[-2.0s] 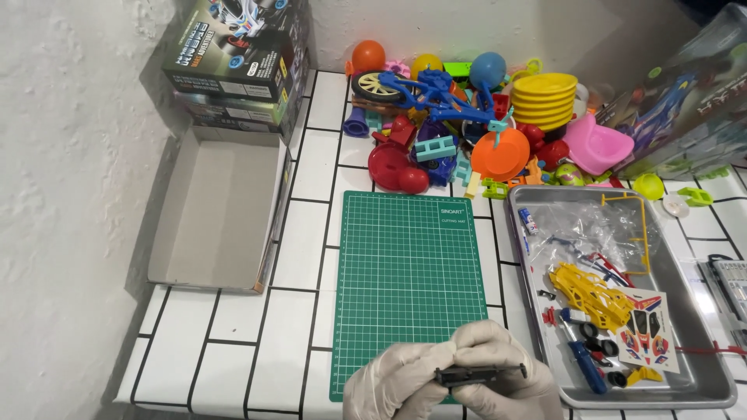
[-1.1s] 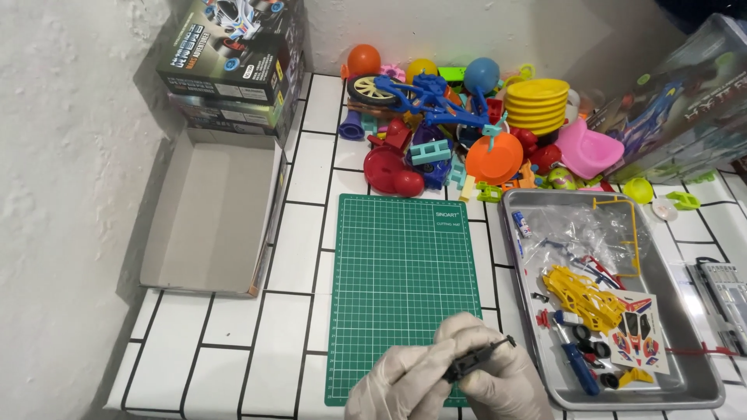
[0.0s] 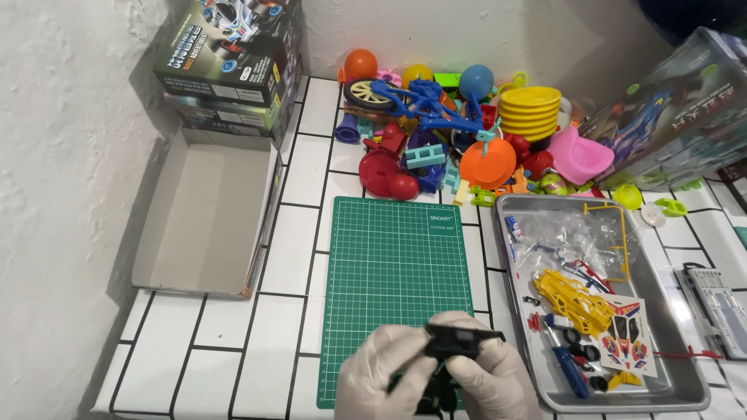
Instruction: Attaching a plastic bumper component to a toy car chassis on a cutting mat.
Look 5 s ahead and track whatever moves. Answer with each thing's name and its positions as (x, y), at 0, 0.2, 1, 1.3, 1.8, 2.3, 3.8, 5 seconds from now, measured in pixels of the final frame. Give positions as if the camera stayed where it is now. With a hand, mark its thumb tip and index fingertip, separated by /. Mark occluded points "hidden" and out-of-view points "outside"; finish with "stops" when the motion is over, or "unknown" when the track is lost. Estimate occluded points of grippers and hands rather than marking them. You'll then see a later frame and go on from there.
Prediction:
black toy car chassis: (446, 367) (424, 359) (430, 365) (432, 366) (413, 341) (401, 276) (407, 283) (401, 286)
left hand: (430, 355)/(439, 330) (405, 346)/(405, 316) (418, 329)/(419, 331) (433, 331)/(446, 334) (421, 300)/(413, 303) (402, 239)/(395, 250) (401, 247)/(404, 247) (396, 238)/(408, 249)
right hand: (455, 362)/(435, 333) (464, 367)/(454, 329) (457, 335)/(446, 330) (452, 330)/(455, 346) (423, 296)/(431, 311) (415, 240)/(399, 244) (412, 257)/(402, 251) (424, 254)/(420, 240)

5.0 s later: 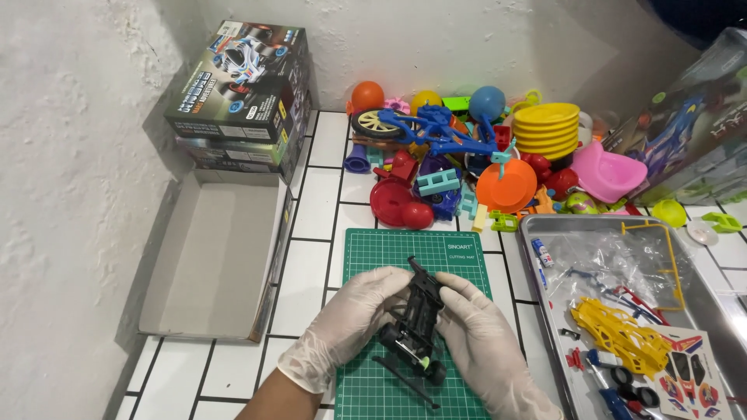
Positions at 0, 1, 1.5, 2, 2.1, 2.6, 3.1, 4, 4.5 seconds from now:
black toy car chassis: (417, 328) (414, 318) (429, 281) (429, 275) stops
left hand: (408, 274)/(422, 286) (440, 328)/(446, 265) (426, 317)/(445, 295) (419, 290)/(452, 278) (417, 287)/(454, 274) (419, 286)/(454, 281) (419, 295)/(443, 300) (415, 281)/(456, 297) (412, 278)/(455, 290)
right hand: (441, 290)/(436, 274) (448, 308)/(442, 299) (446, 307)/(439, 300) (442, 309)/(435, 305) (441, 309)/(437, 299) (434, 311)/(421, 309) (432, 311)/(422, 300) (426, 319)/(416, 302) (421, 323)/(414, 301)

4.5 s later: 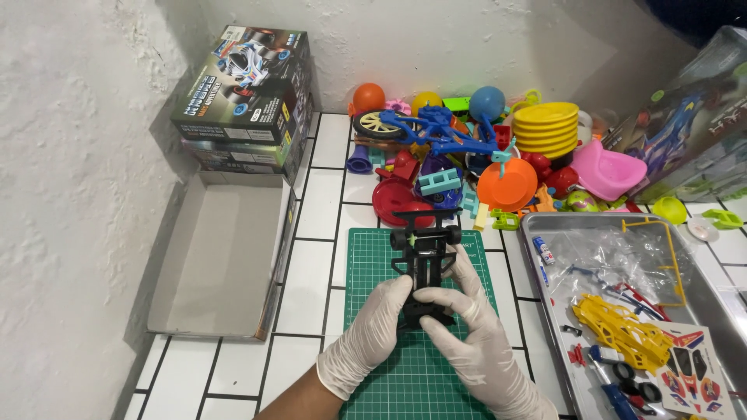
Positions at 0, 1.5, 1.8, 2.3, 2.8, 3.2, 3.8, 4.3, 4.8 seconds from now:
black toy car chassis: (426, 268) (446, 311) (446, 321) (423, 287) (427, 291) (429, 296) (424, 288) (426, 296) (428, 295)
left hand: (413, 274)/(457, 287) (449, 306)/(444, 265) (428, 283)/(472, 315) (406, 309)/(421, 268) (415, 276)/(440, 264) (419, 292)/(434, 270) (409, 270)/(442, 266) (420, 281)/(443, 272) (421, 279)/(440, 266)
right hand: (423, 319)/(416, 297) (487, 268)/(482, 248) (465, 269)/(454, 254) (445, 308)/(441, 295) (445, 298)/(438, 282) (444, 298)/(438, 292) (446, 301)/(436, 285) (440, 303)/(439, 295) (440, 298)/(439, 299)

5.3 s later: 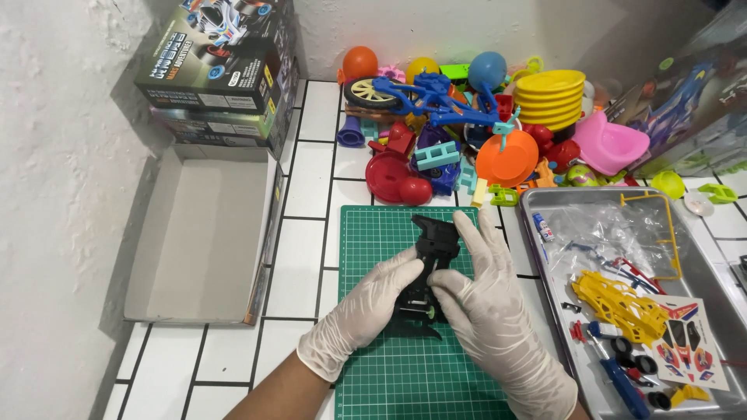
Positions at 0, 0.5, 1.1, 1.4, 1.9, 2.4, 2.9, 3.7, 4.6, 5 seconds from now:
left hand: (423, 261)/(447, 243) (413, 248)/(447, 246) (413, 253)/(447, 255) (410, 252)/(438, 241) (412, 252)/(443, 249) (405, 244)/(438, 242) (405, 244)/(433, 242) (421, 259)/(460, 268) (433, 262)/(468, 264) (430, 261)/(463, 270)
right hand: (436, 281)/(436, 284) (436, 293)/(428, 274) (430, 301)/(417, 276) (426, 302)/(416, 281) (425, 300)/(418, 279) (461, 294)/(442, 268) (454, 275)/(449, 248) (497, 284)/(497, 312) (455, 293)/(441, 281) (449, 300)/(434, 277)

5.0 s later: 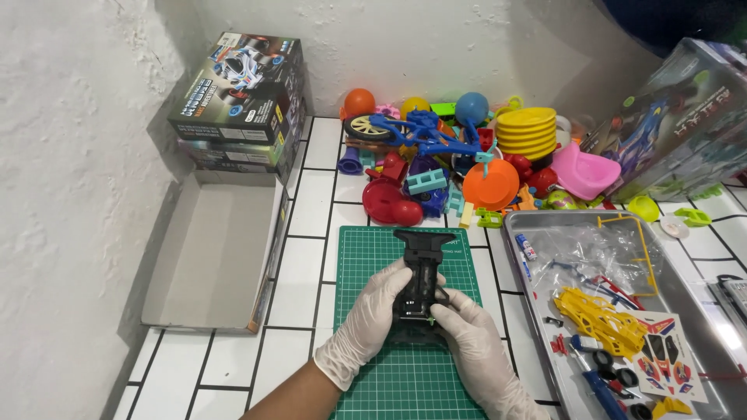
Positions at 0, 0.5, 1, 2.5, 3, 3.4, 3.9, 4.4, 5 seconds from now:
black toy car chassis: (419, 287) (419, 289) (421, 296) (442, 297) (449, 296) (446, 295) (442, 295) stops
left hand: (412, 266)/(442, 275) (410, 267)/(440, 284) (415, 271)/(443, 289) (431, 301)/(433, 299) (444, 315)/(445, 283) (441, 320)/(446, 276) (437, 316)/(442, 271) stops
right hand: (434, 306)/(421, 287) (444, 298)/(437, 294) (439, 303)/(439, 297) (443, 300)/(435, 284) (453, 297)/(442, 284) (452, 297)/(442, 281) (449, 300)/(441, 282) (446, 302)/(438, 284) (444, 303)/(438, 284)

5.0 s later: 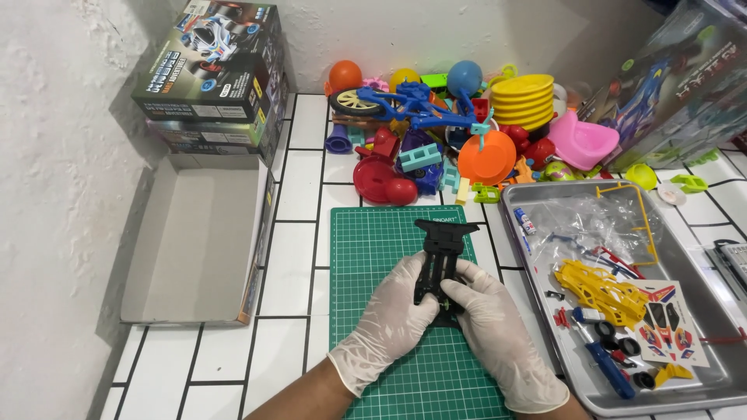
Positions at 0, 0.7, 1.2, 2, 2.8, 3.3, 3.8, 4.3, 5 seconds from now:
black toy car chassis: (439, 274) (445, 275) (444, 275) (441, 273) (434, 279) (441, 297) (439, 302) (439, 309) (440, 311)
left hand: (434, 296)/(438, 252) (438, 294)/(443, 245) (437, 289)/(442, 247) (435, 288)/(439, 240) (424, 261)/(437, 264) (438, 279)/(444, 278) (448, 289)/(442, 289) (447, 293)/(445, 293) (447, 295)/(440, 301)
right hand: (443, 282)/(436, 263) (440, 281)/(435, 257) (436, 284)/(433, 257) (451, 274)/(440, 259) (449, 277)/(439, 260) (456, 264)/(445, 262) (451, 270)/(442, 261) (444, 274)/(437, 275) (441, 273)/(435, 275)

